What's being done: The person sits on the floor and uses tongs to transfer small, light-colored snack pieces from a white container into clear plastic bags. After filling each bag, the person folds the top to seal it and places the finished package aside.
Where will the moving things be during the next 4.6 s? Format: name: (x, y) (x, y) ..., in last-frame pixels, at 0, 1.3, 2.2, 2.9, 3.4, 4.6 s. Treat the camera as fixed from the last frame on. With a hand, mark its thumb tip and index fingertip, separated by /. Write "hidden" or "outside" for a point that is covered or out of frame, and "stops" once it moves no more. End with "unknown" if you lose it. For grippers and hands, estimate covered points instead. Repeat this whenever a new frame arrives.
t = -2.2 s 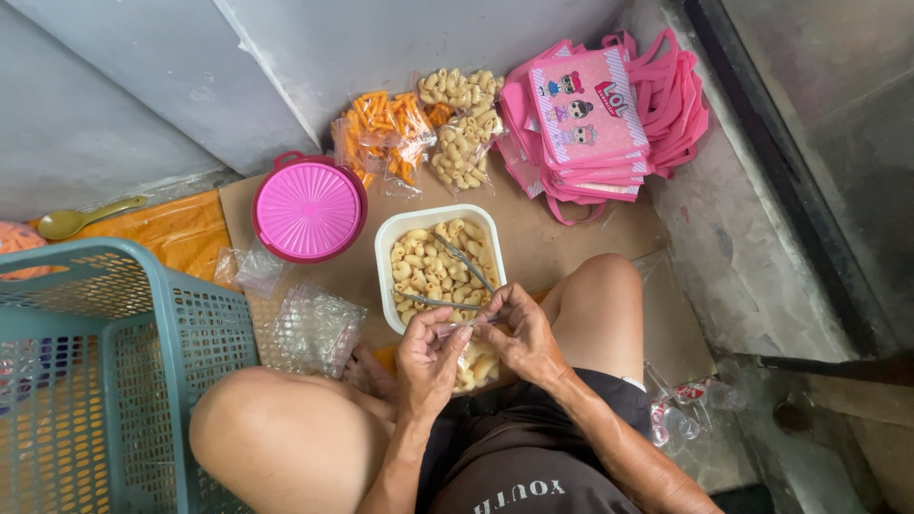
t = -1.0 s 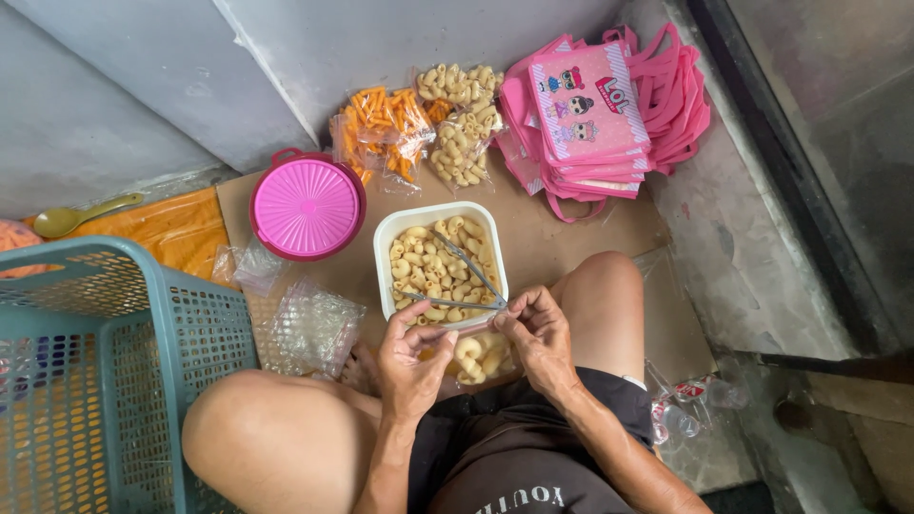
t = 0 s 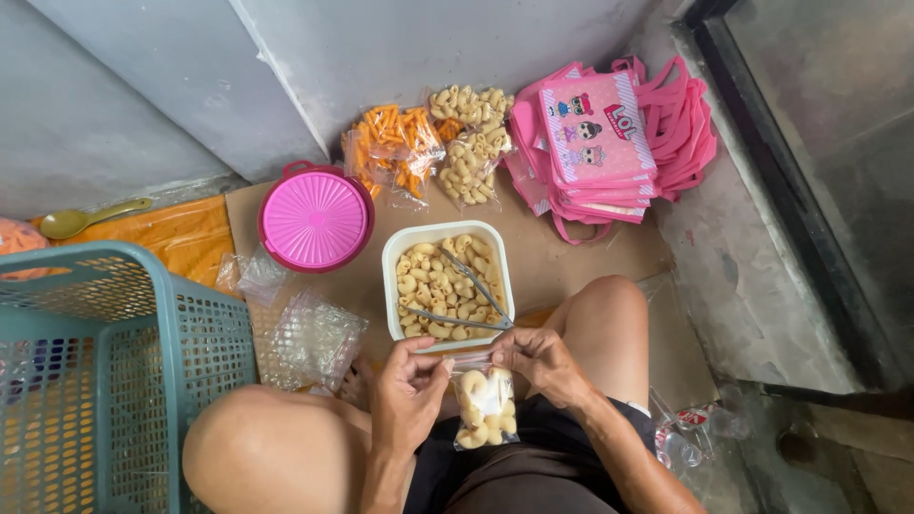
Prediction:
clear plastic zip bag: hidden hidden hidden (245, 271) (458, 318) (372, 303)
left hand: (451, 365)/(436, 344) (329, 353)/(324, 343) (305, 355)/(302, 352) (236, 282)/(237, 282) (461, 359)/(418, 332) (396, 277)/(387, 283)
right hand: (492, 357)/(488, 362) (515, 296)/(522, 301) (516, 315)/(527, 295) (503, 300)/(494, 291) (499, 320)/(501, 332) (500, 344)/(501, 323)

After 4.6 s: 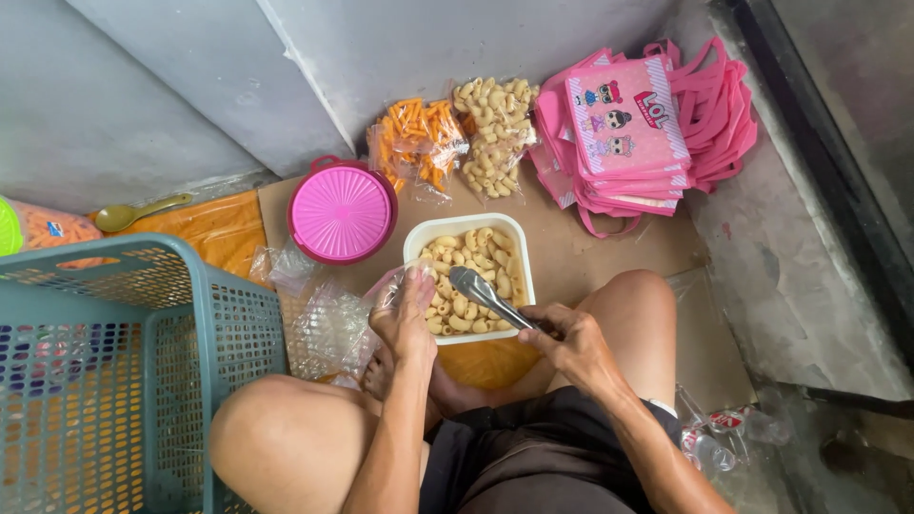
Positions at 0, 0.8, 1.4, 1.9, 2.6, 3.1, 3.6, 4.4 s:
clear plastic zip bag: (394, 290) (414, 279) (420, 282) (457, 308) (393, 287) (377, 299) stops
metal tongs: (493, 300) (493, 301) (481, 314) (480, 297) (466, 331) (536, 279) (513, 276) (476, 273)
left hand: (418, 265)/(409, 271) (447, 270)/(434, 265) (450, 275)/(440, 266) (490, 298)/(474, 284) (413, 273)/(408, 266) (395, 277)/(392, 275) stops
right hand: (521, 333)/(523, 312) (512, 333)/(515, 313) (502, 346)/(503, 319) (492, 328)/(498, 298) (482, 363)/(479, 326) (562, 294)/(565, 283) (497, 282)/(506, 282) (482, 279)/(512, 279)

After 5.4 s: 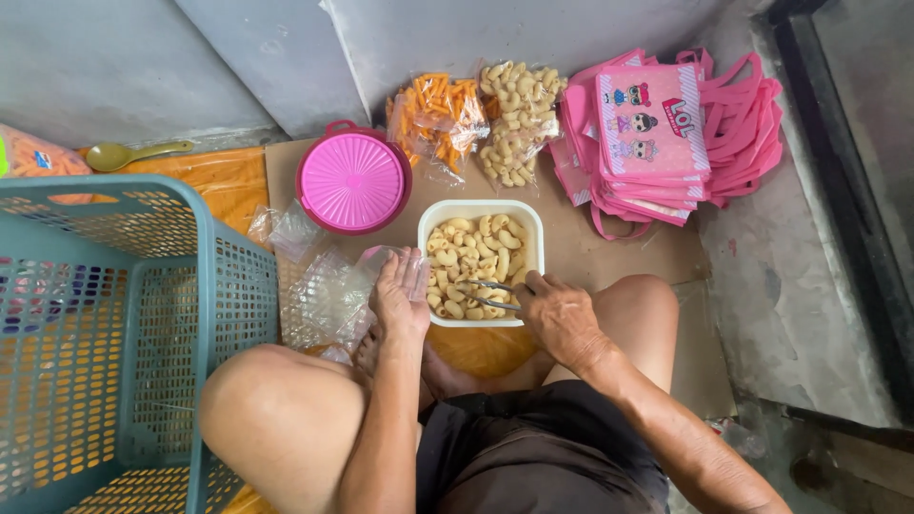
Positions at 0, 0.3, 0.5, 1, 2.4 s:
clear plastic zip bag: (393, 271) (401, 270) (428, 269) (406, 269) (420, 266)
metal tongs: (494, 294) (496, 301) (485, 288) (483, 302) (473, 297)
left hand: (394, 253)/(395, 250) (405, 251)/(407, 248) (446, 248)/(448, 250) (402, 251)/(406, 251) (426, 251)/(431, 253)
right hand: (521, 310)/(526, 304) (527, 328)/(527, 302) (499, 314)/(504, 288) (499, 337)/(509, 301) (487, 324)/(492, 291)

